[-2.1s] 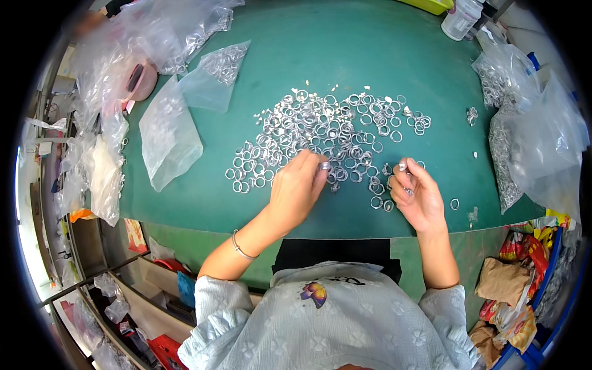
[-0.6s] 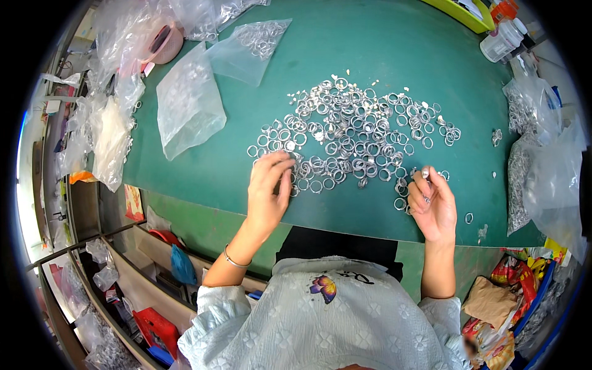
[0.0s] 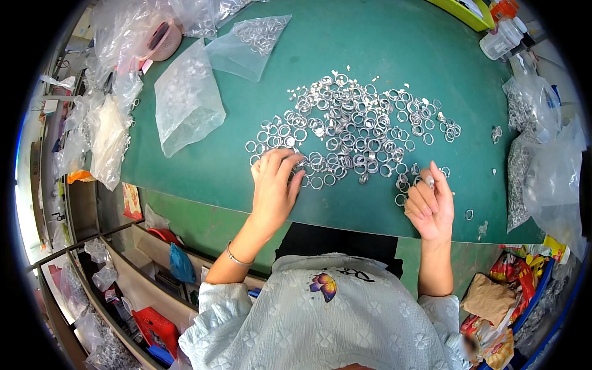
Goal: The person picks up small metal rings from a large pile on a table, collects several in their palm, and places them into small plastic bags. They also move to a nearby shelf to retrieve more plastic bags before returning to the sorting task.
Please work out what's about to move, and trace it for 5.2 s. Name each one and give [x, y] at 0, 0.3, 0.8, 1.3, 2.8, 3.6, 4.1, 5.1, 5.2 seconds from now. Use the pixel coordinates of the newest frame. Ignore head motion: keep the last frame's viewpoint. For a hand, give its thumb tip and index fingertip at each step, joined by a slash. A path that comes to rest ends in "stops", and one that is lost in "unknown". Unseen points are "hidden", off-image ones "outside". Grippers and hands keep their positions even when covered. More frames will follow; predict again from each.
small bunch of silver rings: [428, 187] [421, 194] [422, 200] [421, 200] [359, 230] [350, 163] [333, 182] [345, 183] [344, 182]
left hand: [298, 173]/[299, 160] [285, 158]/[285, 152] [278, 153]/[278, 143] [292, 169]/[292, 163] [357, 206]/[378, 211] [339, 151]/[343, 163] [334, 164]/[354, 157] [343, 172]/[355, 156] [343, 173]/[354, 157]
right hand: [434, 166]/[429, 175] [425, 170]/[419, 163] [421, 172]/[415, 165] [419, 174]/[414, 167] [361, 231]/[350, 222] [421, 185]/[427, 173] [385, 204]/[398, 176] [436, 127]/[445, 109] [413, 150]/[424, 119]

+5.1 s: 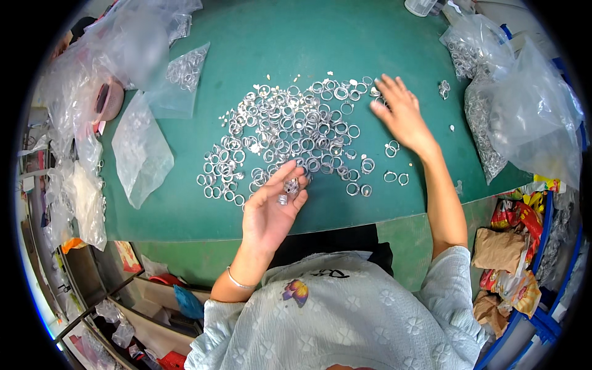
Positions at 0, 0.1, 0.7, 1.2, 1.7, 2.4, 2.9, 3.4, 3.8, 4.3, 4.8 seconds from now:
small bunch of silver rings: [290, 190] [288, 189] [287, 182] [281, 188] [280, 193] [300, 195] [347, 196] [440, 151] [429, 73] [436, 67] [437, 65]
silver ring: hidden hidden hidden hidden [365, 168] [328, 188] [402, 182] [474, 177] [468, 175] [465, 180] [461, 169]
left hand: [282, 181]/[293, 160] [282, 181]/[293, 162] [264, 176]/[293, 155] [280, 200]/[281, 159] [282, 200]/[283, 174] [298, 200]/[306, 175] [346, 207]/[353, 182] [438, 157]/[448, 146] [429, 75]/[434, 64] [423, 63]/[439, 57] [377, 184]/[389, 168]
right hand: [371, 104]/[378, 82] [353, 134]/[356, 100] [395, 155]/[391, 149] [406, 153]/[400, 146] [372, 173]/[367, 163] [329, 195]/[329, 176] [410, 176]/[399, 171] [466, 169]/[468, 163] [461, 168]/[466, 163] [459, 169]/[464, 163] [454, 160]/[456, 148]

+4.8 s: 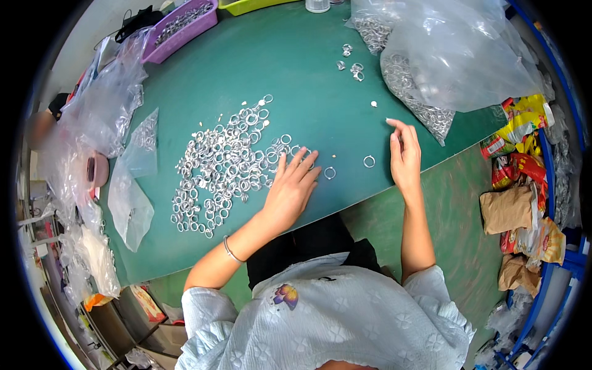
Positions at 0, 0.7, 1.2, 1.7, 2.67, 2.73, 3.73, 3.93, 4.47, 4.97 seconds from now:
handful of silver rings: hidden hidden [303, 227] [294, 230] [269, 239] [268, 240] [262, 230] [264, 230] [261, 218] [254, 215]
silver ring: [400, 141] [383, 128] stops
left hand: [314, 184]/[320, 167] [316, 206]/[340, 209] [299, 211]/[316, 203] [292, 217]/[311, 211] [271, 226]/[278, 210] [270, 225]/[278, 209] [258, 215]/[270, 206] [263, 227]/[271, 217] [255, 207]/[266, 199] [258, 206]/[265, 195]
right hand: [392, 135]/[389, 123] [330, 222]/[322, 207] [318, 167]/[310, 157] [299, 178]/[291, 166] [272, 184]/[255, 170] [261, 189]/[244, 178] [262, 188]/[245, 173] [261, 187]/[245, 178] [267, 179]/[259, 173] [270, 197]/[259, 188]

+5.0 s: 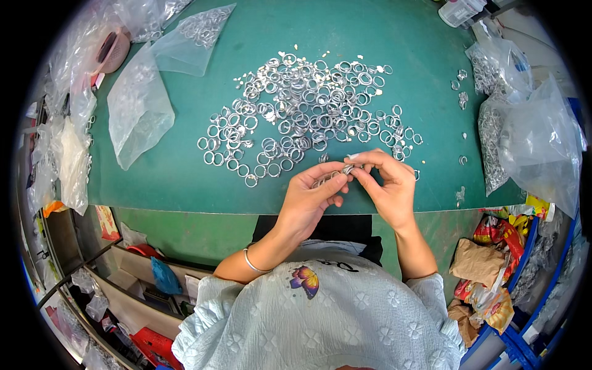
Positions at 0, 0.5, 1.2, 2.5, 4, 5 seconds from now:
handful of silver rings: [326, 182] [327, 184] [315, 218] [308, 215] [280, 179] [294, 199]
left hand: [341, 176]/[346, 166] [341, 179]/[350, 170] [325, 185]/[340, 194] [310, 189]/[325, 200] [287, 174]/[284, 162] [289, 168]/[304, 178]
right hand: [355, 171]/[353, 157] [355, 172]/[353, 158] [338, 144]/[333, 127] [326, 151]/[317, 129] [324, 155]/[322, 145] [307, 188]/[301, 179]

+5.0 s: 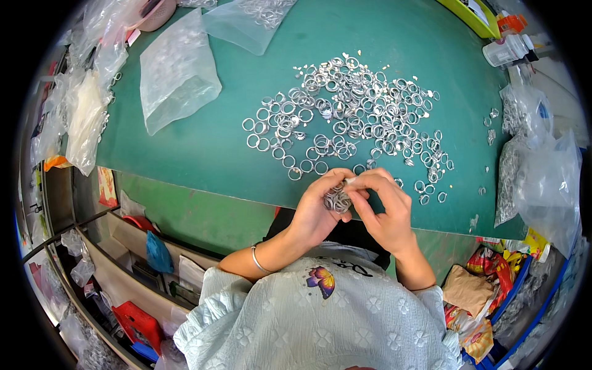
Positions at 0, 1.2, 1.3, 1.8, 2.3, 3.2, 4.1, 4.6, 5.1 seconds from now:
small clear plastic bag of rings: [250, 20] [250, 20] [250, 20] [250, 20] [250, 20] [259, 15] [266, 17] stops
handful of silver rings: [337, 200] [305, 174] [321, 189] [287, 197] [250, 206] [248, 204] [276, 152] [284, 166] [308, 177]
silver ring: hidden hidden hidden [346, 166] [245, 160] [268, 28] stops
ornate silver ring: hidden hidden hidden hidden hidden hidden [342, 145] [414, 156] [493, 136]
left hand: [337, 168]/[351, 181] [326, 161]/[334, 164] [326, 163]/[341, 170] [287, 161]/[293, 187] [243, 176]/[257, 185] [242, 177]/[258, 184] [284, 137]/[286, 127] [283, 138]/[289, 153] [304, 142]/[324, 160]
right hand: [354, 191]/[354, 182] [356, 167]/[361, 145] [344, 180]/[341, 161] [346, 177]/[343, 157] [238, 153]/[235, 145] [280, 22]/[288, 12] [346, 141]/[338, 134] [423, 155]/[416, 149] [487, 137]/[492, 128]

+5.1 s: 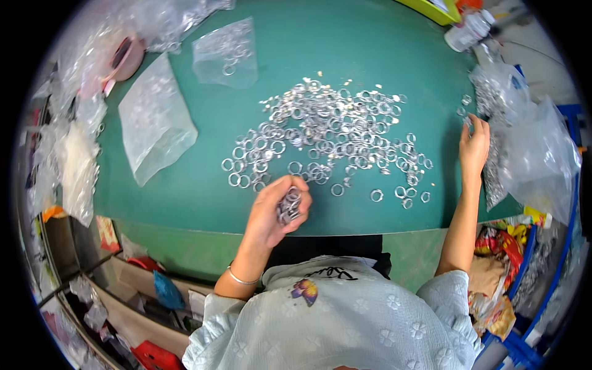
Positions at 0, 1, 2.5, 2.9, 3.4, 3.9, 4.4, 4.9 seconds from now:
handful of silver rings: [289, 206] [292, 222] [323, 229] [323, 229] [323, 166] [336, 149] [348, 131] [360, 114]
silver ring: hidden hidden hidden hidden [366, 123] [421, 118] [394, 118] [429, 121]
left hand: [280, 175]/[301, 188] [286, 188]/[301, 211] [324, 198]/[336, 220] [322, 196]/[331, 223] [351, 163]/[353, 158] [366, 117]/[366, 108] [378, 116]/[377, 108] [377, 98]/[376, 108]
right hand: [462, 125]/[466, 114] [350, 133]/[345, 122] [378, 147]/[374, 126] [359, 213]/[350, 180] [371, 128]/[375, 122] [418, 117]/[409, 113] [400, 119]/[398, 113] [426, 124]/[419, 114]

